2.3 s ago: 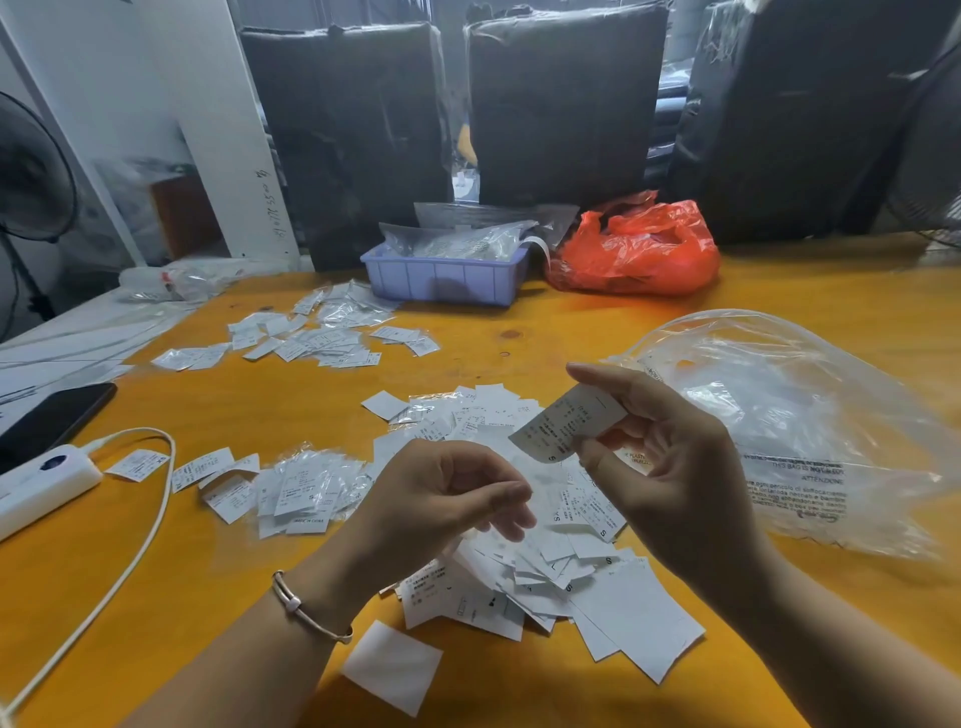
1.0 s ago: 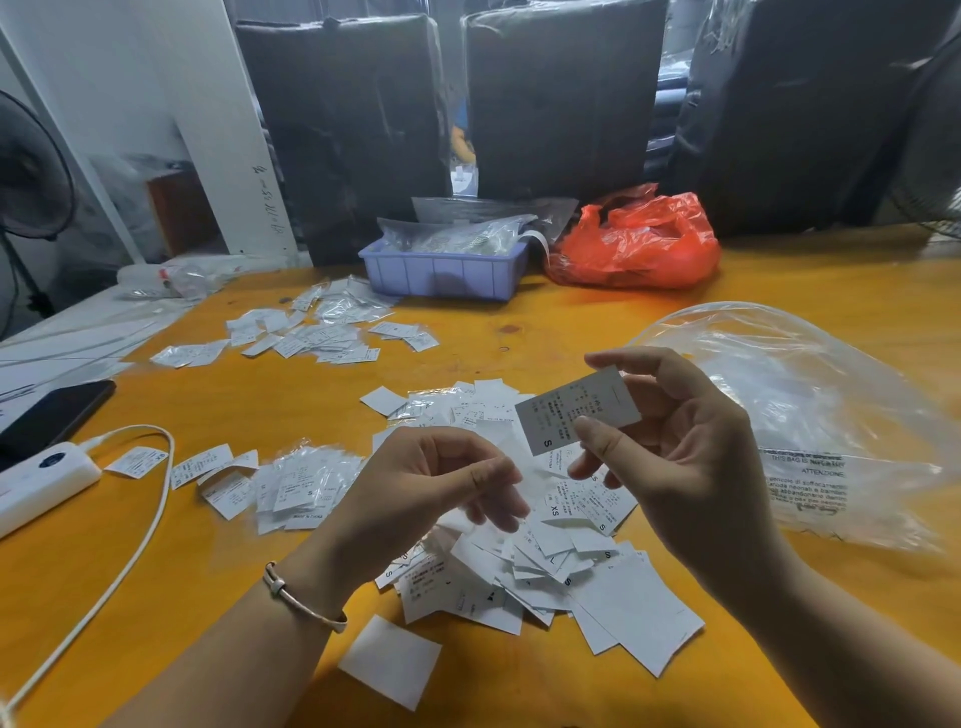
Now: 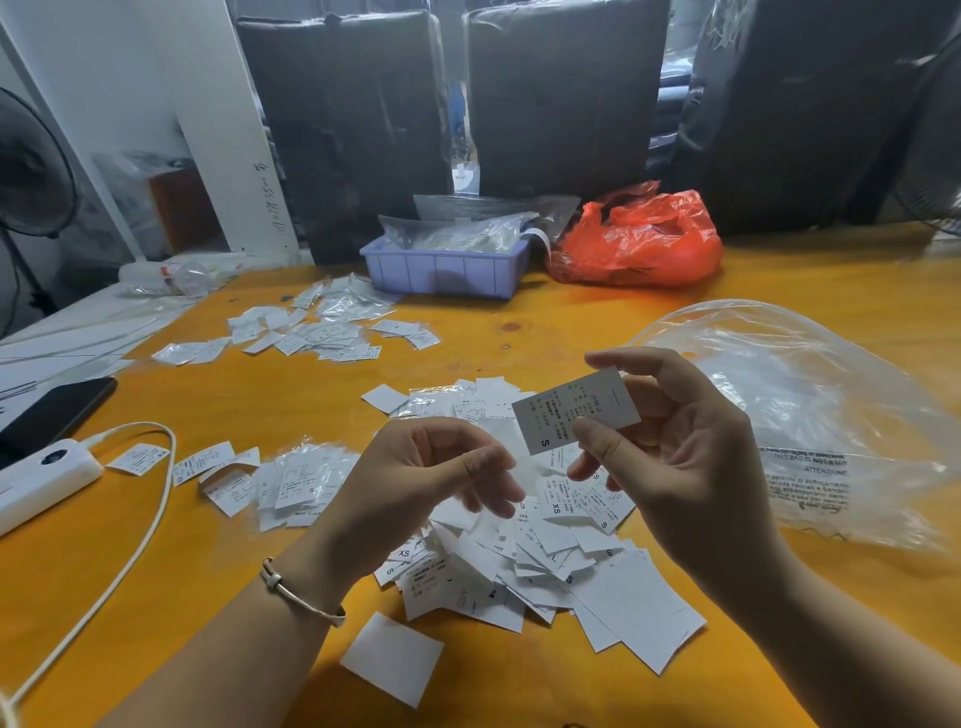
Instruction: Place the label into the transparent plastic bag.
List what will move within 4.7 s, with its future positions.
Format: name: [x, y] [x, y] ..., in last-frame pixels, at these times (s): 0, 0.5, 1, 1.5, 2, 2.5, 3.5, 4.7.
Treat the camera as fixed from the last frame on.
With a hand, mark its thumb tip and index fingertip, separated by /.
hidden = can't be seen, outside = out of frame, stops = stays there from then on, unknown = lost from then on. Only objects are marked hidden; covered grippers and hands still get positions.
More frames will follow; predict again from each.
white printed label: [574, 410] [594, 396] [551, 433] [582, 396] [577, 407] [583, 410] [541, 460] [507, 481]
small clear plastic bag: [518, 456] [514, 448] [512, 483] [519, 464] [518, 467] [518, 468] [515, 480] [507, 478]
left hand: [502, 446]/[515, 465] [497, 437]/[510, 456] [511, 440]/[524, 455] [506, 459]/[515, 455] [508, 465]/[513, 458] [508, 463]/[513, 455] [520, 469]/[522, 474] [513, 454]/[520, 443]
right hand: [570, 424]/[583, 362] [595, 408]/[591, 337] [521, 470]/[517, 474] [586, 408]/[571, 396] [587, 417]/[580, 350] [593, 425]/[579, 359] [552, 462]/[527, 392] [541, 462]/[535, 414]

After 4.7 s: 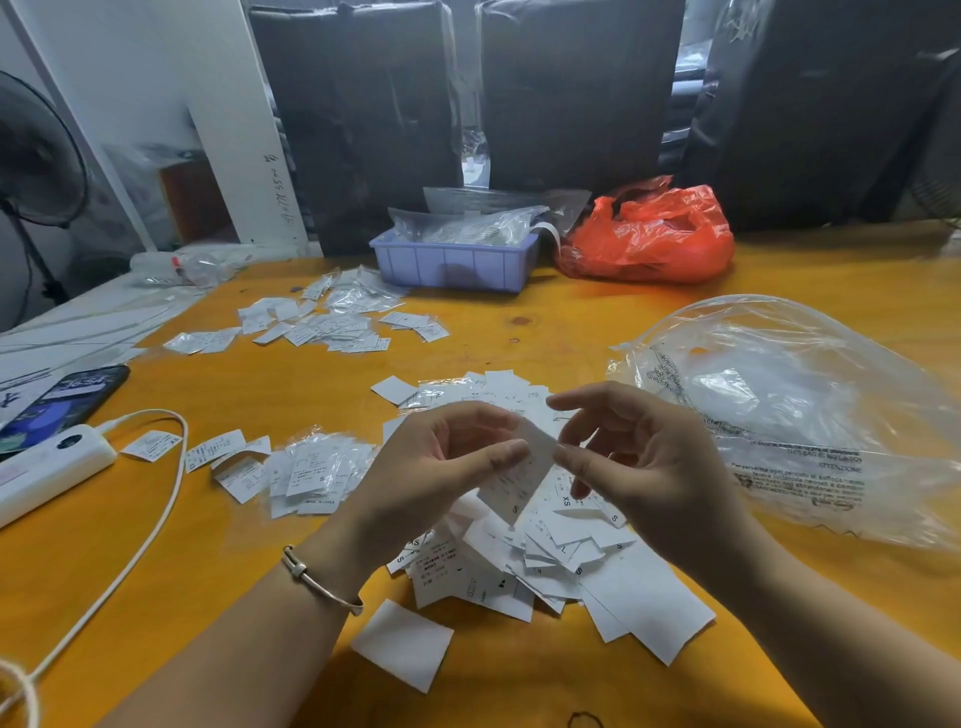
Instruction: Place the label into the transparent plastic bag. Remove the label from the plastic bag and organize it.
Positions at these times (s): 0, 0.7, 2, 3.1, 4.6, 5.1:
white printed label: [518, 471] [491, 469] hidden hidden hidden hidden
small clear plastic bag: [518, 468] [492, 463] hidden hidden hidden hidden
white printed label: hidden hidden hidden hidden [578, 430] [567, 462]
small clear plastic bag: hidden hidden hidden [531, 470] [509, 456] [513, 459]
left hand: [525, 445]/[532, 434] [473, 438]/[480, 437] [441, 430]/[451, 428] [522, 501]/[528, 472] [504, 458]/[507, 457] [509, 459]/[512, 465]
right hand: [552, 452]/[547, 405] [556, 448]/[546, 404] [733, 400]/[737, 410] [541, 456]/[548, 471] [566, 440]/[561, 409] [544, 475]/[546, 444]

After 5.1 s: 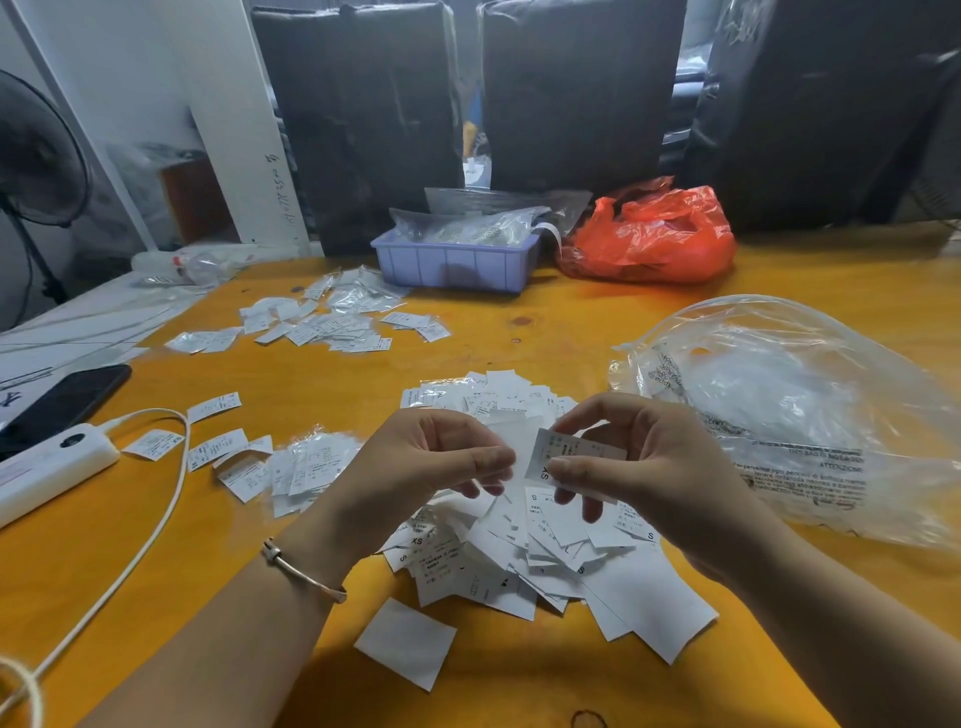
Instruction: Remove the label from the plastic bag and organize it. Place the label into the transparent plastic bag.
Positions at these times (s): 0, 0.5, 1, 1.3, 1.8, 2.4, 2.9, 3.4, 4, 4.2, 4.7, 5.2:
white printed label: [571, 461] [553, 474] [515, 454] [508, 484] [507, 505] hidden hidden hidden hidden hidden hidden hidden
small clear plastic bag: [517, 458] [529, 474] [512, 460] [508, 479] [508, 493] [341, 462] hidden hidden hidden hidden hidden hidden
small clear plastic bag: hidden hidden hidden hidden hidden hidden hidden [739, 373] [540, 461] [538, 463] [531, 466] [522, 462]
left hand: [513, 458]/[516, 464] [540, 474]/[534, 489] [531, 466]/[536, 469] [536, 457]/[535, 469] [516, 452]/[519, 460] [343, 427]/[344, 429] [344, 409]/[340, 395] [449, 431]/[454, 411] [530, 467]/[532, 431] [521, 457]/[522, 438] [504, 448]/[513, 458] [504, 447]/[513, 454]
right hand: [548, 473]/[550, 443] [557, 454]/[528, 416] [552, 460]/[555, 443] [532, 454]/[528, 452] [546, 455]/[544, 431] [739, 411]/[726, 384] [745, 406]/[741, 419] [746, 328]/[769, 343] [553, 445]/[567, 417] [564, 444]/[571, 408] [581, 423]/[589, 398] [784, 397]/[760, 394]

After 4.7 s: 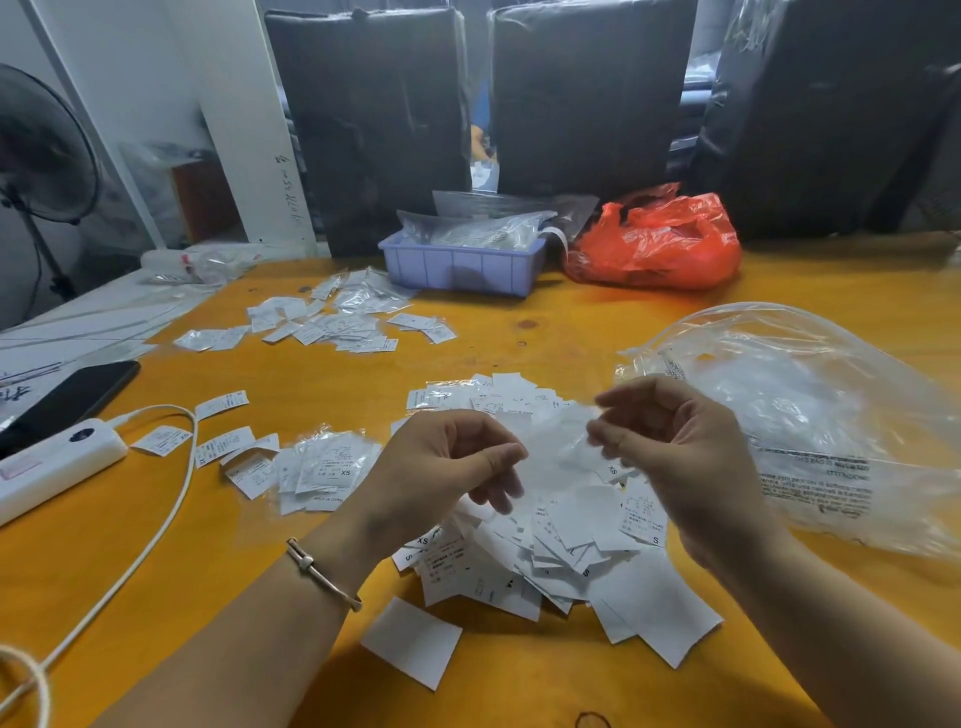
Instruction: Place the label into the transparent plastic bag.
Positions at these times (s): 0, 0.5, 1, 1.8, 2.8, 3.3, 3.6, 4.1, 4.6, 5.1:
white printed label: hidden hidden hidden hidden [586, 427] [574, 434] [571, 442] [558, 478] [540, 460] [512, 484]
small clear plastic bag: [538, 468] [529, 463] [530, 457] [539, 463] [532, 460] [530, 459] [529, 462] [538, 490] [531, 472] [514, 481]
left hand: [511, 450]/[520, 459] [512, 448]/[520, 456] [512, 450]/[515, 457] [522, 459]/[522, 467] [522, 448]/[519, 462] [522, 444]/[516, 458] [522, 444]/[516, 456] [538, 468]/[533, 477] [535, 453]/[533, 461] [532, 452]/[530, 458]
right hand: [588, 427]/[597, 402] [790, 405]/[766, 400] [616, 398]/[623, 379] [561, 441]/[564, 464] [610, 419]/[610, 421] [598, 427]/[598, 427] [595, 434]/[594, 434] [571, 463]/[570, 458] [569, 449]/[556, 418] [537, 482]/[530, 435]

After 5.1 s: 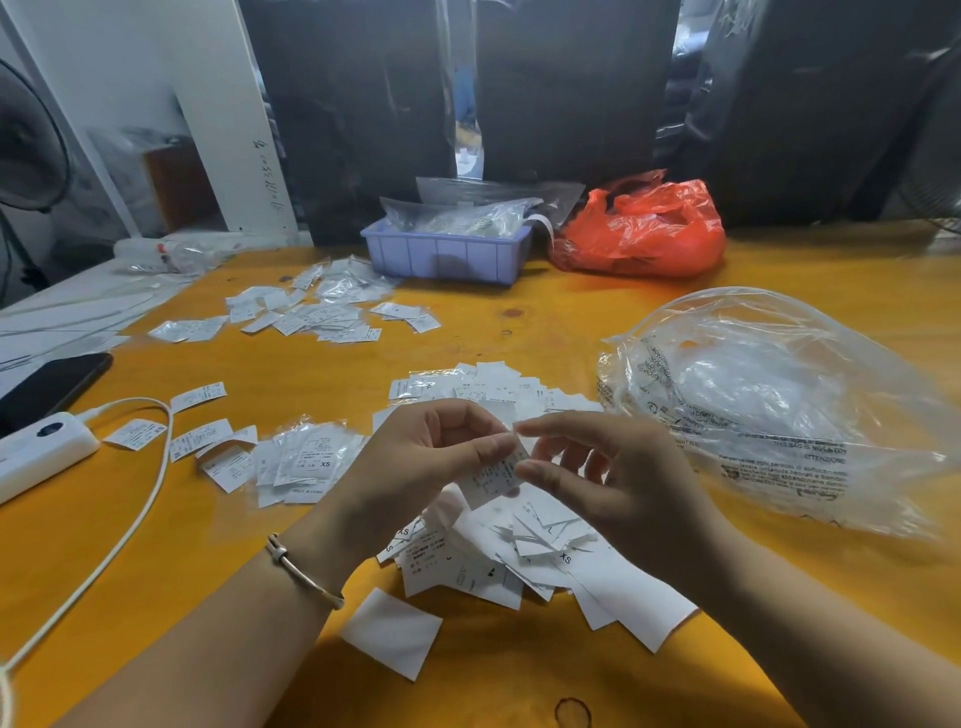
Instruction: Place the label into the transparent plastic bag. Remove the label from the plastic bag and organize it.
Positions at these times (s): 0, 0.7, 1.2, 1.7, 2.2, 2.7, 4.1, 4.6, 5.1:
white printed label: [493, 473] [510, 505] [346, 448] hidden hidden hidden hidden hidden hidden
small clear plastic bag: [494, 470] [510, 490] [346, 443] [317, 445] hidden hidden hidden hidden hidden
white printed label: hidden hidden hidden hidden hidden hidden [537, 484] [548, 448] [587, 399]
small clear plastic bag: hidden hidden hidden hidden hidden [724, 383] [497, 450] [502, 444] [505, 444]
left hand: [512, 440]/[511, 446] [509, 452]/[512, 459] [343, 400]/[347, 406] [311, 396]/[316, 401] [403, 415]/[407, 420] [420, 420]/[425, 425] [489, 425]/[478, 444] [492, 431]/[484, 444] [489, 429]/[489, 437]
right hand: [517, 471]/[511, 423] [543, 453]/[529, 424] [558, 439]/[546, 421] [718, 373]/[704, 371] [735, 395]/[733, 410] [726, 348]/[757, 358] [527, 487]/[535, 466] [556, 438]/[562, 440] [587, 408]/[602, 391]

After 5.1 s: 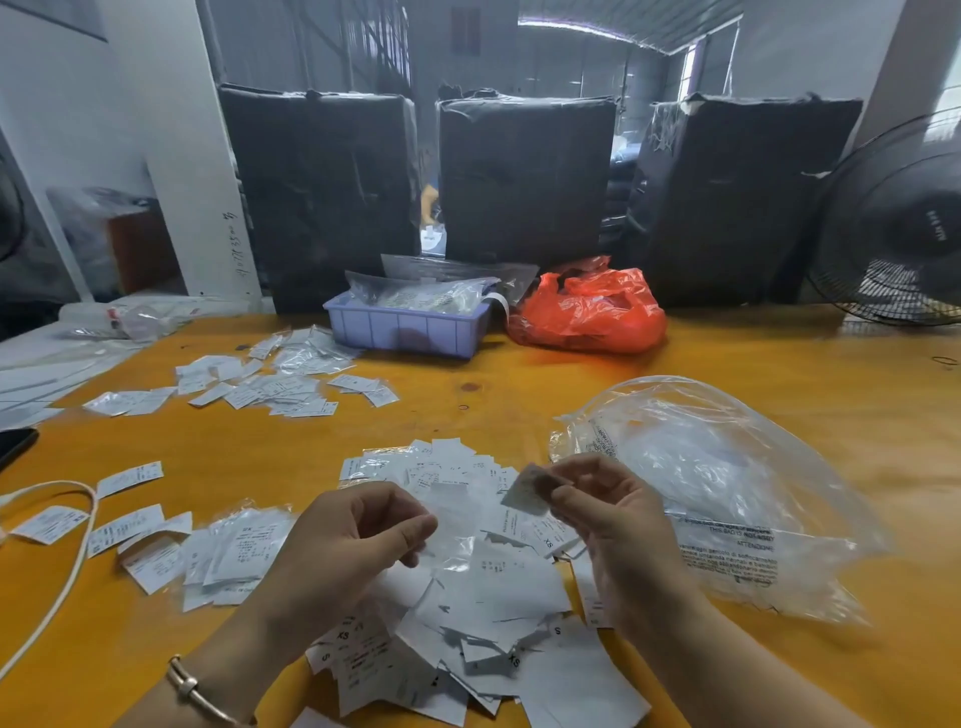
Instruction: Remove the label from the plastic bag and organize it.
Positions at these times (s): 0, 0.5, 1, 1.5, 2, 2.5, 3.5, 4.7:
white printed label: [530, 489] [518, 526] [512, 525] [533, 514] [542, 521] [486, 574] [514, 500] [478, 535]
small clear plastic bag: [451, 536] [434, 514] [448, 537] [442, 529] [449, 534] [451, 550] [474, 571] [464, 552]
left hand: [435, 520]/[435, 528] [419, 498]/[417, 516] [425, 538]/[440, 522] [444, 525]/[436, 537] [441, 520]/[438, 539] [454, 525]/[455, 533] [477, 559]/[474, 565] [468, 539]/[471, 551]
right hand: [531, 498]/[543, 483] [513, 521]/[517, 481] [516, 504]/[526, 499] [536, 474]/[515, 456] [527, 474]/[519, 477] [467, 548]/[451, 555] [526, 508]/[510, 490] [500, 506]/[489, 528]

